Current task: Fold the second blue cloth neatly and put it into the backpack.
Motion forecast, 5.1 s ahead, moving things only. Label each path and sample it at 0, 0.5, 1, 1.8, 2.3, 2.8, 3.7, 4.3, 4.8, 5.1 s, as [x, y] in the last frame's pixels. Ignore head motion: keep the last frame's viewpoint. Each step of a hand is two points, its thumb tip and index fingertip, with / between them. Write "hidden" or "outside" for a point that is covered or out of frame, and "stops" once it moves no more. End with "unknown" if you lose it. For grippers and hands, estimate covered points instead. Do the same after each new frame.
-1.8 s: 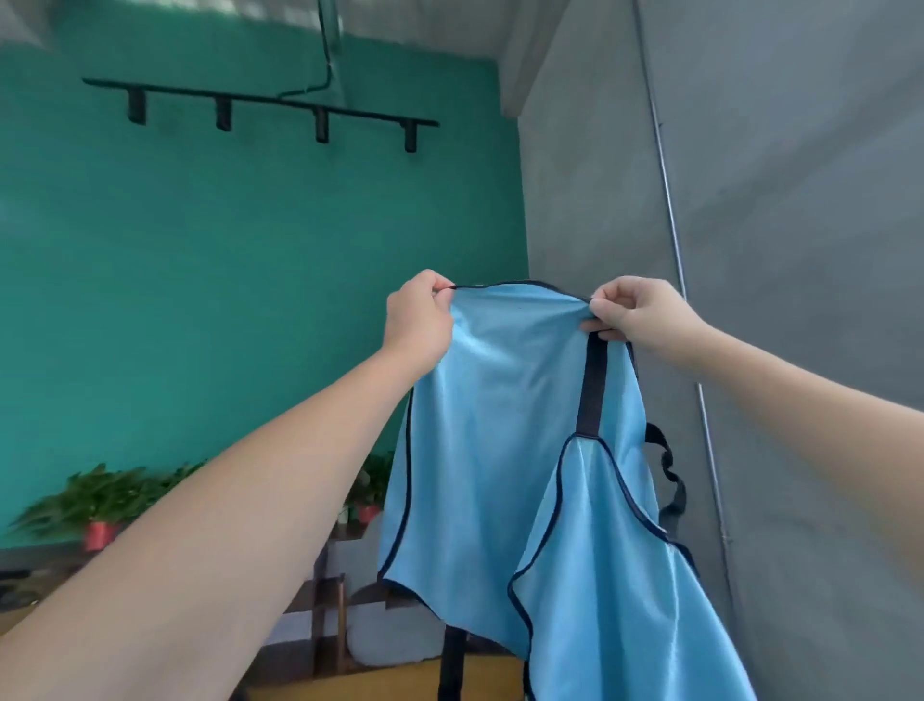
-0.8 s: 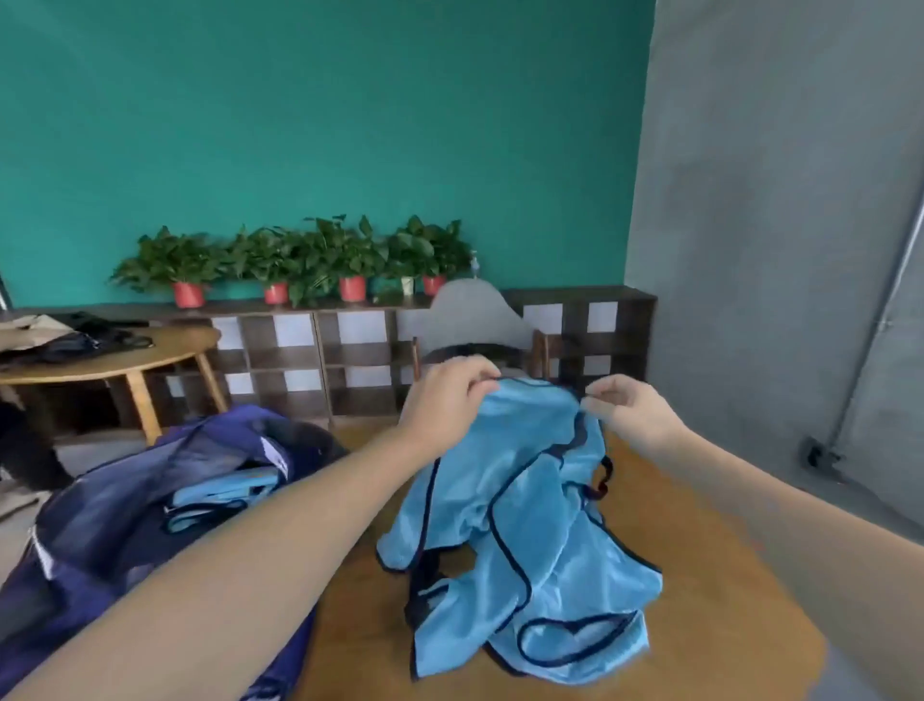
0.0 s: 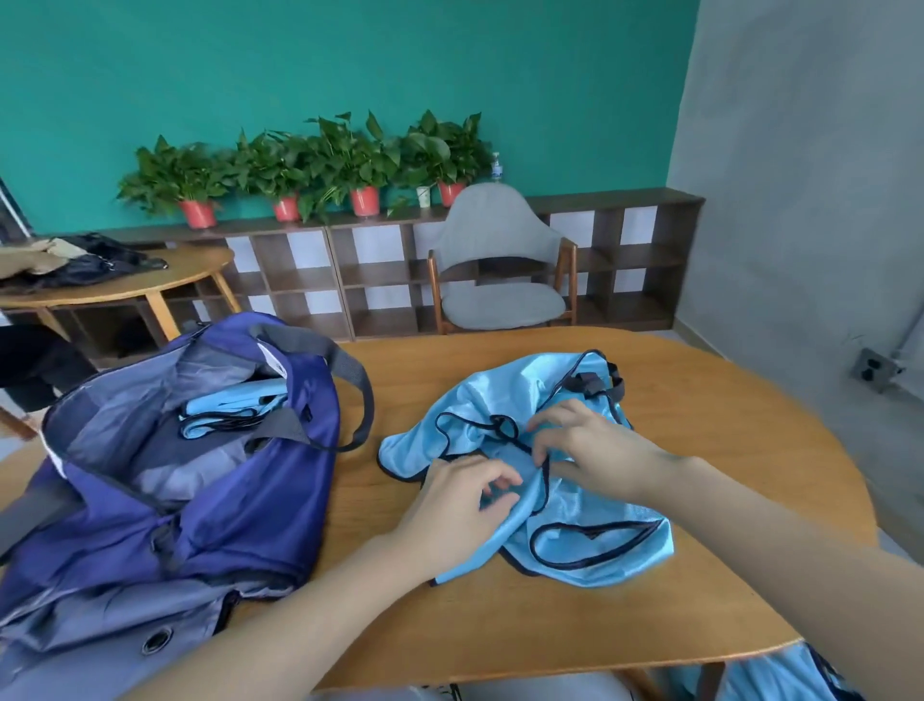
light blue bib with black trim: [531, 474] [565, 504] [581, 516] [549, 457] [534, 406] [550, 493] [548, 511] [510, 501] [533, 479] [538, 468]
left hand: [517, 494]/[522, 485] [562, 463]/[559, 431] [535, 399]/[549, 398] [417, 310]/[426, 317] [377, 238]/[369, 242] [401, 578]/[411, 585] [454, 437]/[458, 429] [452, 354]/[459, 352] [422, 328]/[435, 326] [397, 326]/[409, 325]
right hand: [545, 465]/[538, 461] [560, 447]/[592, 439] [573, 432]/[591, 425] [692, 440]/[666, 404] [668, 300]/[693, 288] [772, 538]/[766, 538] [607, 444]/[592, 455] [453, 361]/[470, 350] [528, 314]/[523, 314] [619, 310]/[610, 314]

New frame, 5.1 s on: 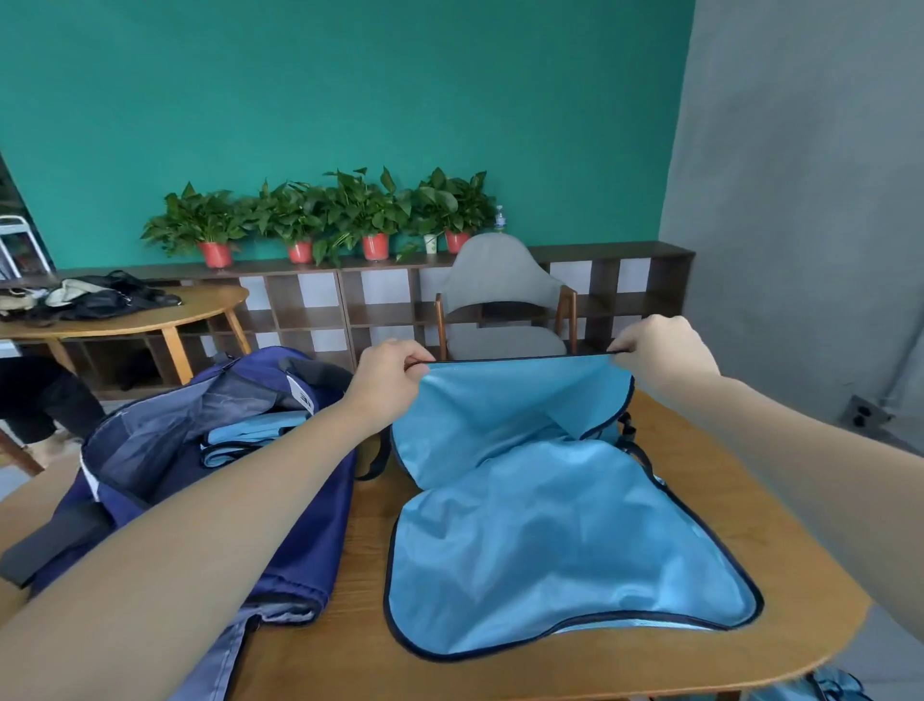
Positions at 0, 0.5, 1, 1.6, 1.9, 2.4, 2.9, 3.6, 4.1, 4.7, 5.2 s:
light blue bib with black trim: [549, 499] [566, 529] [572, 551] [581, 576] [586, 574] [599, 566] [679, 325] [767, 218] [634, 275] [557, 230] [550, 203]
left hand: [419, 361]/[429, 361] [418, 440]/[430, 433] [430, 634]/[441, 620] outside/[451, 686] [430, 673]/[444, 658] [408, 452]/[417, 453] outside unknown
right hand: [621, 352]/[614, 356] [709, 420]/[686, 413] [717, 636]/[707, 636] [738, 666]/[733, 661] outside/[735, 678] [804, 484]/[777, 466] outside unknown

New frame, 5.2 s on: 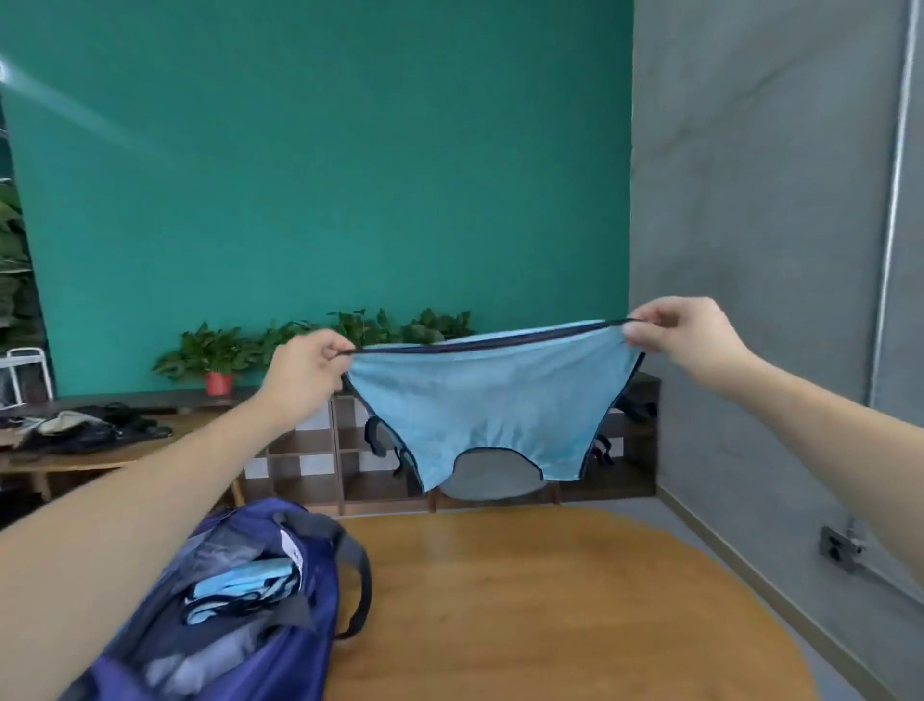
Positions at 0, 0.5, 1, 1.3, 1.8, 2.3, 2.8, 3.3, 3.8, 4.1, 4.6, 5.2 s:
light blue bib with black trim: [498, 405] [528, 595] outside outside outside outside outside outside outside outside [577, 696] [578, 695]
left hand: [346, 360]/[352, 358] [365, 489]/[367, 489] [401, 595]/[401, 606] [407, 607]/[403, 616] [425, 646]/[421, 649] [429, 602]/[438, 600] [437, 611]/[438, 620] [426, 601]/[430, 608] [484, 619]/[483, 601] outside/[472, 663] [499, 584]/[497, 556] [508, 667]/[500, 622]
right hand: [625, 335]/[630, 334] [673, 492]/[683, 490] [609, 587]/[616, 592] [603, 596]/[609, 602] [649, 650]/[656, 637] [686, 612]/[687, 610] [662, 622]/[664, 624] [655, 602]/[669, 622] [611, 641]/[614, 616] [586, 697]/[588, 643] [607, 652]/[622, 646] outside/[611, 673]

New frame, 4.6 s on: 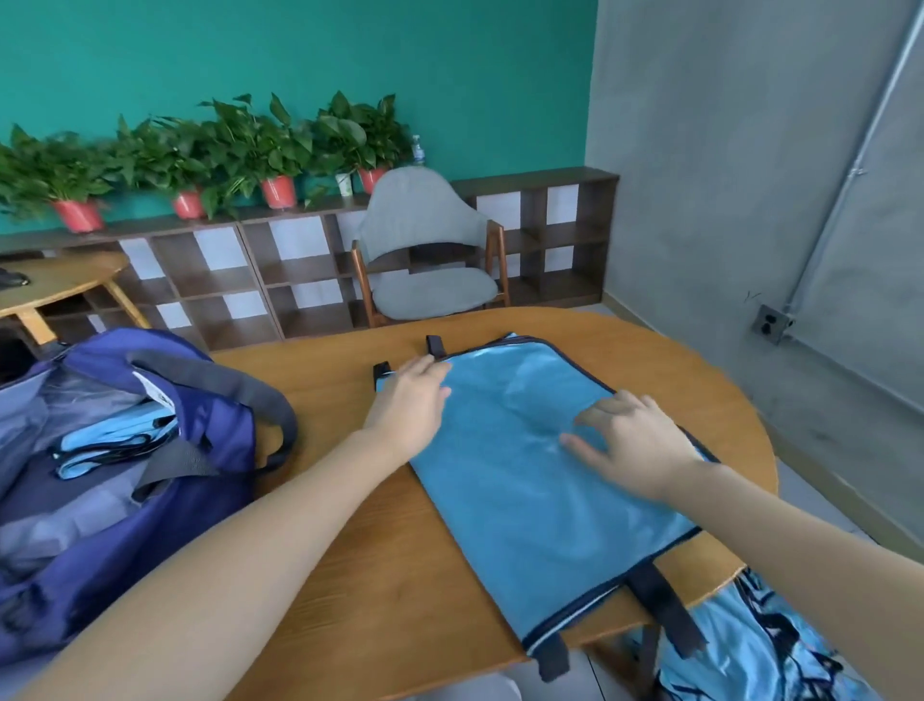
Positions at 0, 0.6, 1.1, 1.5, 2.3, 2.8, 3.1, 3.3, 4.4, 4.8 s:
light blue bib with black trim: [531, 477] [533, 478] [553, 496] [560, 518] [541, 544] [518, 529] [519, 530] [507, 530] [487, 527] [464, 535]
left hand: [442, 385]/[439, 358] [456, 464]/[445, 423] [500, 681]/[479, 603] outside/[459, 682] [409, 446]/[405, 454] [396, 464]/[383, 445] [369, 475]/[376, 465] [363, 494]/[391, 469] [409, 439]/[419, 399] [427, 467]/[414, 447]
right hand: [565, 435]/[579, 427] [568, 509]/[569, 453] [704, 619]/[685, 554] [715, 603]/[711, 598] [611, 421]/[617, 429] [583, 448]/[588, 429] [563, 448]/[560, 441] [528, 485]/[511, 499] [505, 463]/[486, 436] [468, 496]/[454, 458]

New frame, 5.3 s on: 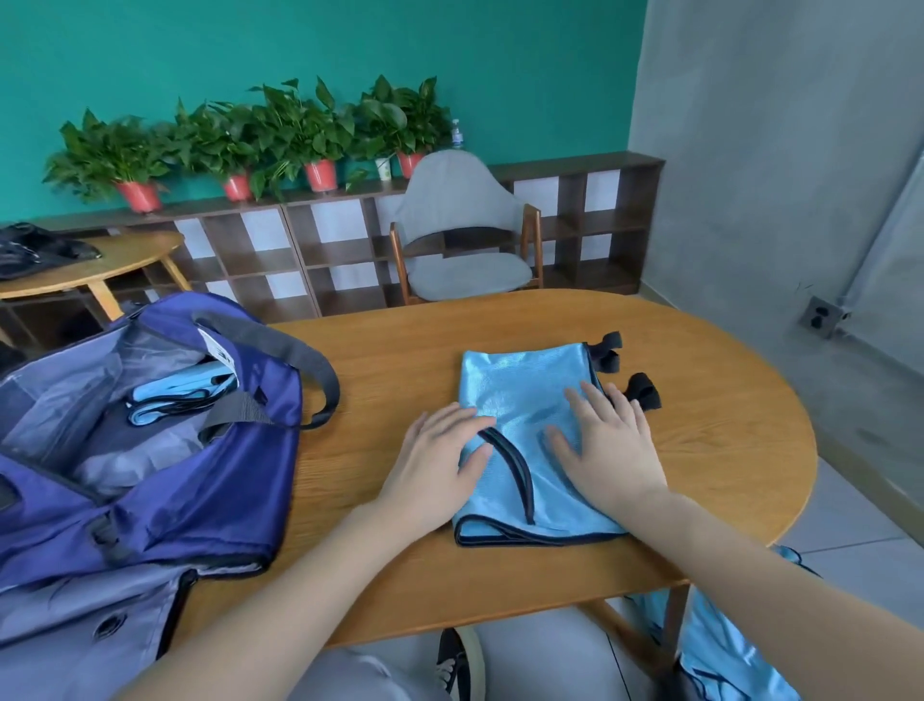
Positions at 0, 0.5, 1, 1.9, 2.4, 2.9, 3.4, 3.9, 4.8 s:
light blue bib with black trim: [534, 445] [544, 449] [561, 486] [560, 506] [545, 479] [539, 477] [537, 441] [533, 434] [518, 465]
left hand: [486, 443]/[491, 415] [494, 522]/[498, 504] [508, 648]/[500, 565] [477, 445]/[477, 443] [471, 428]/[469, 430] [465, 449]/[462, 451] [488, 483]/[489, 489] [519, 521]/[498, 473] [482, 464]/[477, 460]
right hand: [549, 423]/[569, 388] [625, 514]/[603, 488] [644, 606]/[624, 555] [610, 431]/[611, 432] [573, 412]/[585, 413] [557, 415]/[577, 402] [565, 445]/[562, 422] [550, 501]/[550, 496] [574, 457]/[581, 475]

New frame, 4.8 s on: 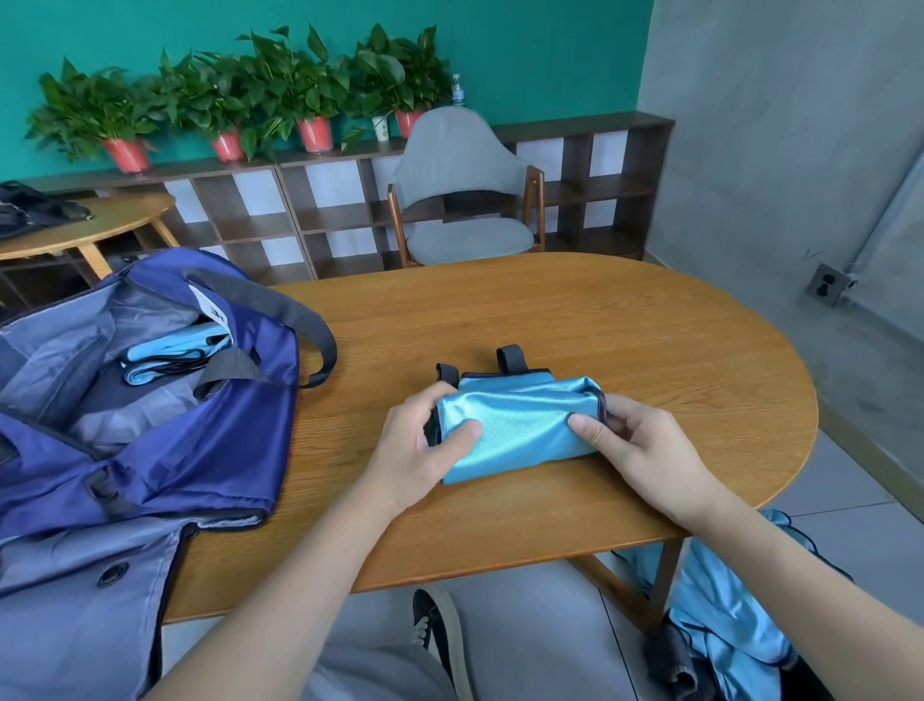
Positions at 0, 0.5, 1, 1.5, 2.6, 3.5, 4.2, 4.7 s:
light blue bib with black trim: [517, 423] [515, 432] [526, 432] [518, 442] [501, 450] [69, 348] [166, 399] [70, 403]
purple backpack with gray lining: [133, 422] [133, 422] [133, 422] [133, 422] [133, 422] [133, 422] [139, 457] [21, 457]
left hand: [481, 421]/[476, 418] [467, 399]/[466, 404] [493, 420]/[501, 428] [478, 399]/[498, 434] [489, 417]/[508, 409] [32, 346]/[51, 312] [113, 426]/[136, 389] outside/[1, 350]
right hand: [574, 415]/[580, 433] [564, 405]/[578, 418] [579, 403]/[589, 391] [528, 430]/[561, 434] [526, 449]/[529, 428] [147, 322]/[127, 315] [191, 416]/[249, 403] [85, 327]/[219, 359]

